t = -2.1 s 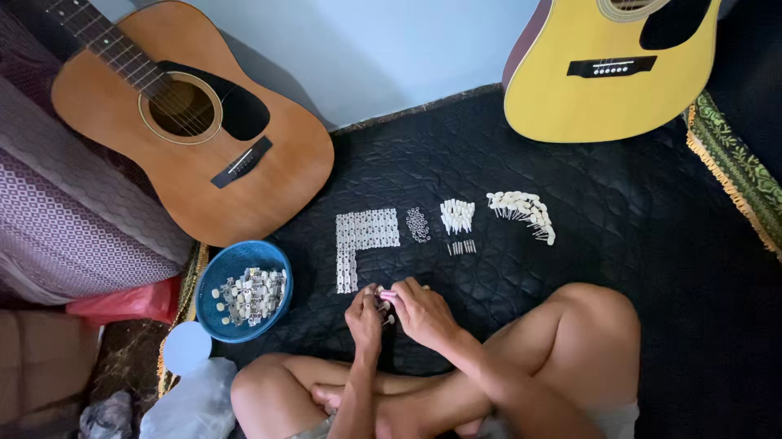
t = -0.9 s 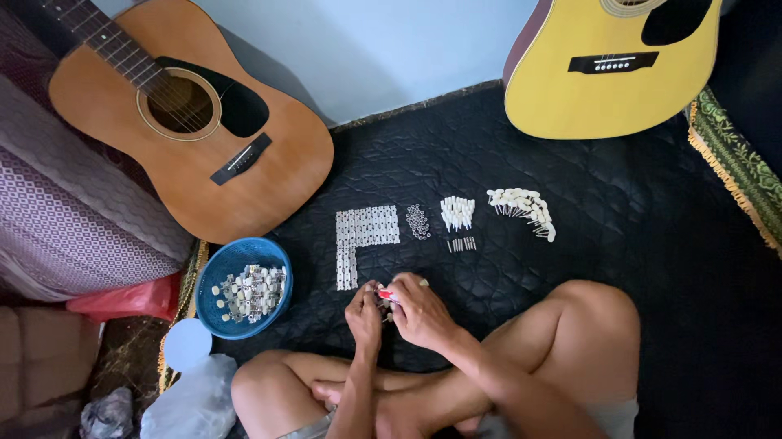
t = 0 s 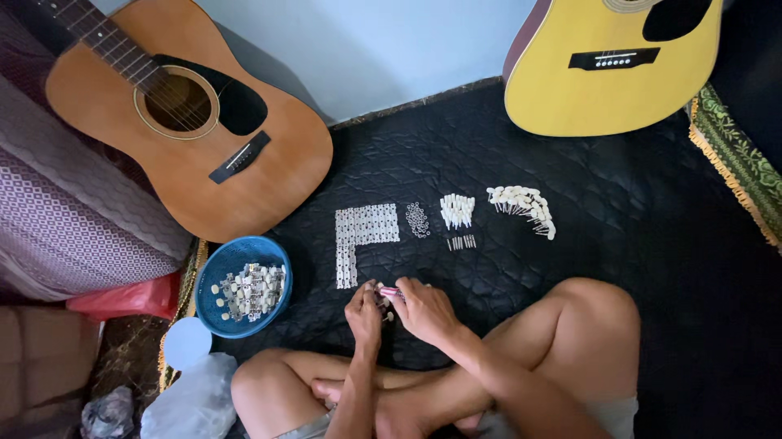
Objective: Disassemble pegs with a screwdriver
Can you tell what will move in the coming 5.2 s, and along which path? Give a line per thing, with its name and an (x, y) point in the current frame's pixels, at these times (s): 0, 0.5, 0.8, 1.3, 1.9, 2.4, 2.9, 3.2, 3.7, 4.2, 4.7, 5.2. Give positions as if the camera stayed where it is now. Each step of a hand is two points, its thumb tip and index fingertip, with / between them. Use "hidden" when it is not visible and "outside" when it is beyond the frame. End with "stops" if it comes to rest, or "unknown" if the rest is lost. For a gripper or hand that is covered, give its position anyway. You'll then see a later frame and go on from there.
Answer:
American flag pattern screwdriver: (392, 291) (388, 290) (389, 291) (390, 291) (394, 291) (416, 314) (422, 331) stops
tuning key with cream knob: hidden hidden hidden hidden (378, 285) (378, 285) (393, 296) (399, 300) (399, 299) (388, 289) (386, 291) hidden
left hand: (367, 285)/(373, 279) (366, 287)/(373, 281) (369, 286)/(377, 281) (366, 287)/(372, 283) (363, 285)/(371, 282) (365, 282)/(375, 281) (383, 289)/(394, 289) (389, 291)/(400, 292) (389, 290)/(399, 293) (373, 287)/(384, 285) (372, 288)/(382, 286) (382, 290)/(390, 290)
right hand: (393, 299)/(398, 288) (393, 302)/(387, 297) (389, 298)/(390, 290) (397, 302)/(388, 291) (397, 298)/(391, 285) (415, 317)/(413, 308) (406, 285)/(402, 285) (397, 291)/(392, 290) (430, 258)/(427, 258) (480, 245)/(479, 240) (475, 248)/(472, 243) (384, 296)/(375, 288)

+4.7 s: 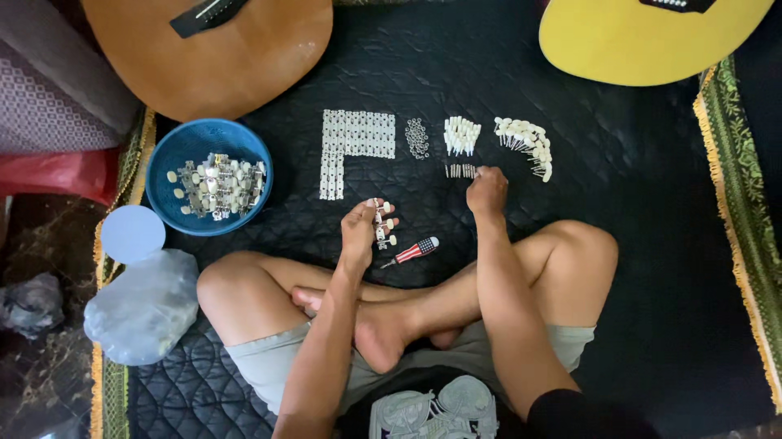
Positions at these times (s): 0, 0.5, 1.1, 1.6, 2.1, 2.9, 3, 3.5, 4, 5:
tuning key with cream knob: (386, 207) hidden hidden (394, 211) (393, 206) (392, 207) (392, 207) (391, 208) (447, 198) (543, 181)
small metal gear: hidden hidden (385, 209) (422, 163) (417, 159) hidden hidden hidden hidden hidden
left hand: (371, 202)/(382, 201) (379, 206)/(386, 207) (383, 207)/(393, 212) (392, 213)/(394, 209) (391, 213)/(394, 202) (390, 216)/(390, 203) (391, 216)/(391, 203) (389, 216)/(388, 204) (388, 212)/(391, 206) (384, 205)/(385, 193)
right hand: (480, 177)/(477, 172) (391, 211)/(384, 201) (385, 216)/(383, 209) (427, 162)/(422, 161) (418, 159)/(420, 159) (390, 210)/(384, 204) (392, 208)/(385, 201) (396, 212)/(388, 203) (466, 142)/(459, 134) (553, 176)/(551, 174)

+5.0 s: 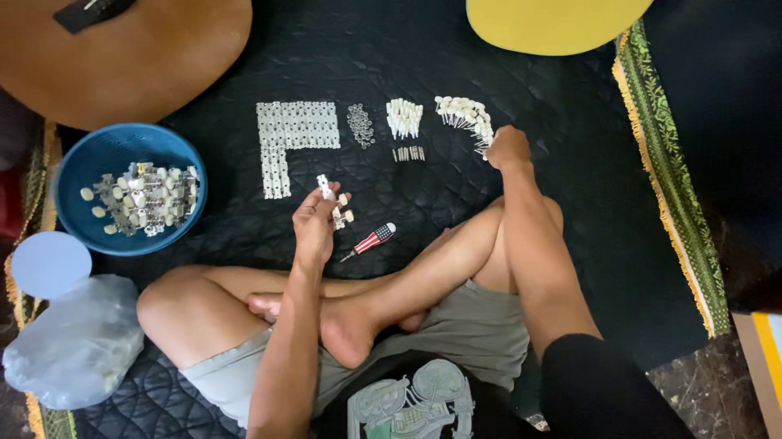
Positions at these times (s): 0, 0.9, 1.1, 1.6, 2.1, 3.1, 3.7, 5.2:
American flag pattern screwdriver: (370, 240) (370, 240) (370, 240) (365, 231) (368, 195) (359, 206) stops
left hand: (334, 196)/(333, 184) (354, 207)/(351, 191) (343, 206)/(339, 189) (329, 202)/(323, 187) (331, 202)/(328, 183) (335, 199)/(333, 183) (332, 206)/(337, 186) (330, 200)/(331, 183)
right hand: (495, 149)/(493, 148) (356, 201)/(350, 196) (369, 203)/(369, 201) (381, 240)/(378, 228) (369, 203)/(370, 191) (362, 207)/(357, 208) (362, 219)/(358, 204) (356, 193)/(361, 226)

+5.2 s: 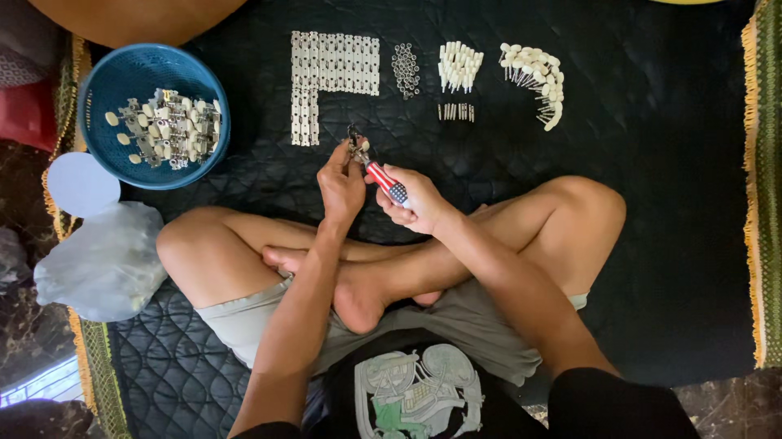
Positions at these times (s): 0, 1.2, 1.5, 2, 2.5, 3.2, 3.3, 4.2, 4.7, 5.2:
American flag pattern screwdriver: (384, 179) (387, 178) (385, 180) (388, 175) (382, 163) (386, 156) (385, 157) stops
left hand: (355, 157)/(358, 138) (356, 154)/(357, 136) (357, 153)/(360, 136) (356, 157)/(359, 136) (347, 158)/(342, 137) (348, 160)/(346, 140) (349, 160)/(347, 140) (362, 165)/(356, 146) stops
right hand: (382, 156)/(382, 196) (383, 152)/(388, 191) (383, 154)/(384, 194) (381, 181)/(377, 162) (379, 165)/(381, 153) (383, 166)/(386, 145) (379, 157)/(390, 140) (387, 166)/(385, 145) (389, 157)/(387, 147) (379, 166)/(381, 155)

